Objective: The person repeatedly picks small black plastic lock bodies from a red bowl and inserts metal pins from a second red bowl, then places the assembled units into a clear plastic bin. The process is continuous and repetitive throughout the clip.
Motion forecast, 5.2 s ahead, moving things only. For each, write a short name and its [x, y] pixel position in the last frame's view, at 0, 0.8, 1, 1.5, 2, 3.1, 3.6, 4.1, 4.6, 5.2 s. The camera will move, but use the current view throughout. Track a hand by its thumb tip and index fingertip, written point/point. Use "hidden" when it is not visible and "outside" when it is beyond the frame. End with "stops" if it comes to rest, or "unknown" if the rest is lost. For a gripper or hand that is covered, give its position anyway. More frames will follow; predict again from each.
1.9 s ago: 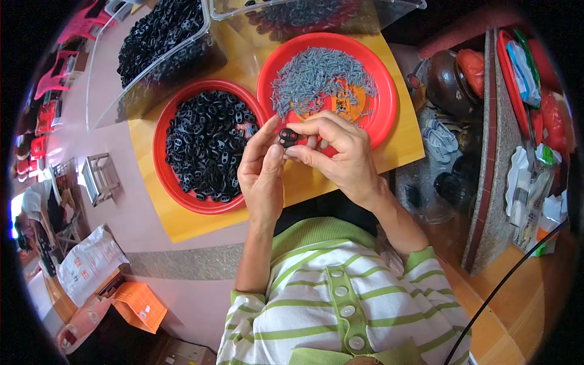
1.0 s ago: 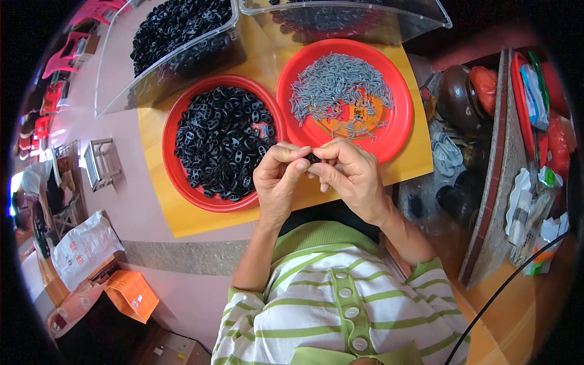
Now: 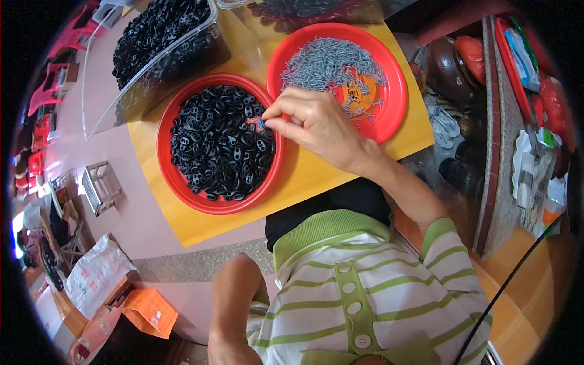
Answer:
black oval plastic lock body: hidden hidden hidden [304, 166] [317, 158] [316, 148] [318, 151] [322, 150] [318, 150] [315, 149]
left hand: outside outside outside [310, 176]/[306, 165] [318, 162]/[319, 161] [309, 151]/[319, 147] [315, 154]/[319, 151] [317, 154]/[323, 150] [315, 153]/[320, 148] [312, 153]/[317, 149]
right hand: [274, 124]/[274, 116] [246, 149]/[247, 141] [245, 143]/[247, 137] [317, 167]/[315, 164] [341, 119]/[343, 116] [335, 141]/[331, 136] [325, 112]/[323, 109] [319, 107]/[323, 101] [326, 114]/[326, 109] [326, 121]/[330, 117]

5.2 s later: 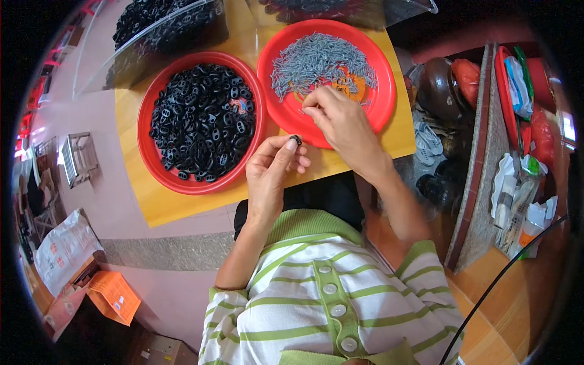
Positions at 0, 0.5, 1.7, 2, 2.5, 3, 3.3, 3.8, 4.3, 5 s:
black oval plastic lock body: [296, 140] [296, 138] [300, 140] [297, 139] [295, 144] [257, 159] [248, 165] [246, 152] [272, 140] [287, 125]
small gray metal pin: hidden [305, 138] [304, 141] [303, 140] [301, 145] [266, 158] [257, 163] [253, 149] [279, 137] hidden
black oval plastic lock body: hidden hidden hidden hidden hidden hidden hidden [260, 129] [282, 125] [299, 120]
left hand: [292, 142]/[297, 140] [290, 141]/[299, 138] [297, 143]/[304, 143] [292, 142]/[302, 142] [291, 146]/[299, 146] [257, 162]/[261, 159] [247, 168]/[252, 164] [243, 155]/[250, 152] [270, 144]/[277, 136] [285, 127]/[291, 125]
right hand: [310, 113]/[315, 109] [311, 139]/[310, 132] [313, 142]/[317, 138] [311, 139]/[309, 137] [309, 143]/[307, 141] [262, 129]/[262, 115] [247, 134]/[249, 118] [267, 128]/[259, 119] [292, 128]/[284, 118] [312, 123]/[304, 113]

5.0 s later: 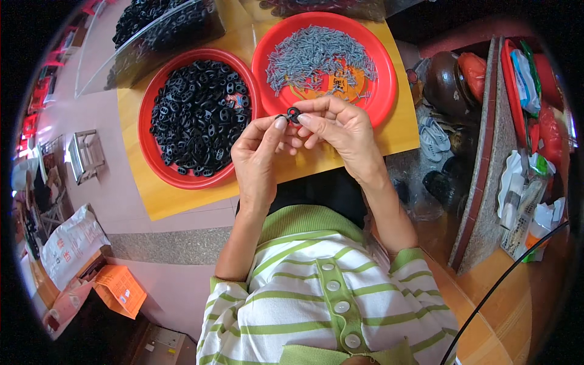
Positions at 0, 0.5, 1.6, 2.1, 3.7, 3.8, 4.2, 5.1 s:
black oval plastic lock body: [282, 119] [284, 119] [284, 116] [286, 117] [301, 141] [300, 141] [292, 47] hidden
black oval plastic lock body: [294, 114] [296, 111] [292, 112] [294, 112] [304, 139] [303, 139] [293, 46] hidden
left hand: [280, 121]/[287, 119] [282, 121]/[289, 121] [282, 119]/[289, 116] [283, 120]/[292, 117] [296, 145]/[297, 128] [295, 145]/[296, 128] [239, 109]/[232, 88] [233, 106]/[230, 97]
right hand: [307, 116]/[300, 107] [309, 114]/[301, 102] [303, 117]/[297, 105] [307, 116]/[299, 107] [306, 149]/[306, 138] [304, 149]/[304, 138] [298, 57]/[295, 40] [302, 105]/[306, 100]

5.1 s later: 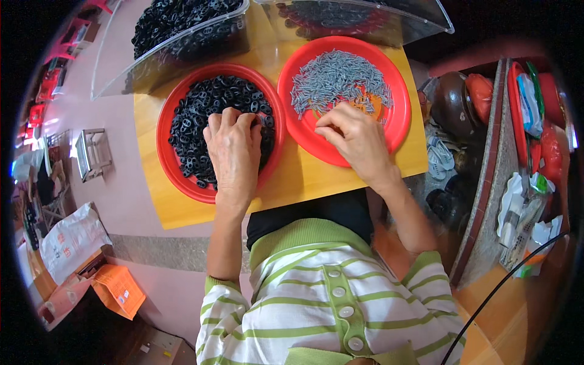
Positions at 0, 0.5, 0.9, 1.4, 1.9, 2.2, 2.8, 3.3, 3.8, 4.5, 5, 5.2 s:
black oval plastic lock body: hidden hidden [263, 123] [294, 148] [304, 152] [300, 154] [312, 170] [312, 157] stops
small gray metal pin: hidden hidden hidden hidden hidden hidden hidden [320, 136] [325, 156] stops
left hand: [256, 126]/[253, 116] [252, 127]/[249, 119] [260, 129]/[257, 122] [287, 151]/[295, 138] [303, 152]/[304, 145] [299, 160]/[299, 150] [313, 174]/[319, 164] [308, 162]/[315, 154] [315, 160]/[318, 153] [313, 156]/[318, 154] stops
right hand: [323, 130]/[327, 126] [323, 129]/[326, 125] [328, 137]/[329, 132] [326, 146]/[321, 140] [328, 147]/[325, 142] [338, 138]/[340, 132] [328, 120]/[331, 118] [328, 137]/[335, 133] [333, 161]/[341, 154] [333, 161]/[335, 152] stops

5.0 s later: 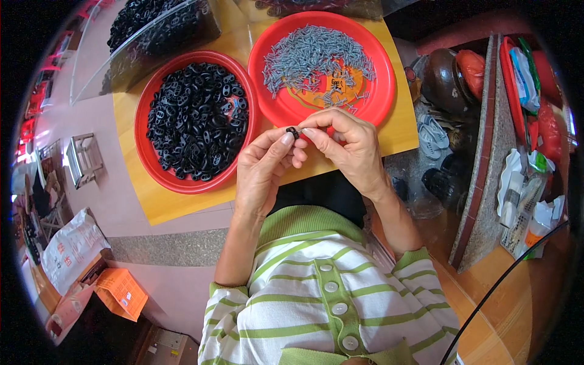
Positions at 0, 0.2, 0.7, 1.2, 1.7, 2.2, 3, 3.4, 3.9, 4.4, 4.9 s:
black oval plastic lock body: [292, 132] [292, 132] [290, 132] [283, 135] [255, 140] [258, 142] [266, 124] [277, 123] [289, 123] [288, 122] [287, 118]
small gray metal pin: [300, 130] [299, 131] [297, 134] [289, 136] [262, 139] [265, 139] [274, 122] [285, 122] hidden hidden hidden
black oval plastic lock body: hidden hidden hidden hidden hidden [233, 94] [284, 118] [304, 118] [305, 113] [296, 117] [291, 118]
left hand: [286, 137]/[296, 130] [285, 137]/[295, 131] [287, 136]/[296, 134] [278, 139]/[289, 138] [251, 145]/[261, 138] [254, 145]/[264, 139] [262, 131]/[272, 120] [274, 127]/[283, 119] [287, 128]/[294, 122] [287, 128]/[293, 118] [280, 125]/[294, 118]
right hand: [312, 133]/[310, 126] [310, 133]/[308, 127] [305, 136]/[305, 130] [298, 134]/[296, 130] [242, 93]/[244, 82] [240, 99]/[243, 89] [298, 124]/[294, 110] [309, 127]/[307, 110] [316, 118]/[309, 107] [306, 125]/[300, 113] [301, 128]/[297, 111]

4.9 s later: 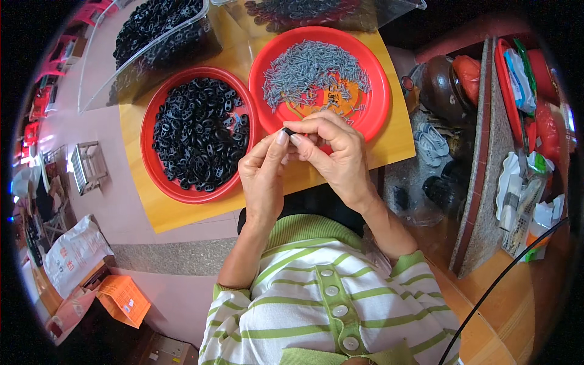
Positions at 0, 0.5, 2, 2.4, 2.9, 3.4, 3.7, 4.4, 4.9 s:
black oval plastic lock body: hidden hidden hidden hidden [274, 144] [289, 142] [293, 144] stops
small gray metal pin: hidden hidden hidden hidden [296, 117] [301, 135] [303, 136] [300, 142] [300, 147]
left hand: [279, 138]/[292, 132] [275, 134]/[282, 116] [231, 125]/[230, 119] [228, 127]/[224, 122] [270, 147]/[273, 135] [283, 148]/[291, 139] [286, 146]/[290, 132] [287, 150]/[292, 143] [290, 152]/[297, 147]
right hand: [299, 142]/[295, 125] [297, 147]/[300, 127] [316, 100]/[318, 95] [300, 107]/[304, 105] [305, 122]/[309, 119] [311, 137]/[308, 132] [312, 135]/[310, 131] [311, 141]/[308, 138] [310, 148]/[313, 143]

